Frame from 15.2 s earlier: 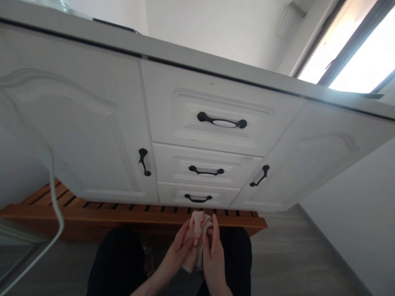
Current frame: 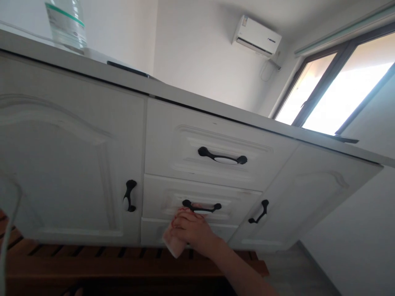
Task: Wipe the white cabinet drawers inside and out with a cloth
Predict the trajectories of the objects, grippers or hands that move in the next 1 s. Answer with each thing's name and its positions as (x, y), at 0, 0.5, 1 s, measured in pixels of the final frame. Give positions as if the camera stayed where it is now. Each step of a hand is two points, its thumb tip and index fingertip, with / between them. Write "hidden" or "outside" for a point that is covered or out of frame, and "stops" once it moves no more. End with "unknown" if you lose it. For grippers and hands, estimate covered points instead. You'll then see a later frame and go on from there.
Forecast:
pink and white cloth: (177, 236) (232, 226) (239, 217)
right hand: (176, 235)/(172, 233) (225, 228)/(219, 229) (232, 218)/(227, 214)

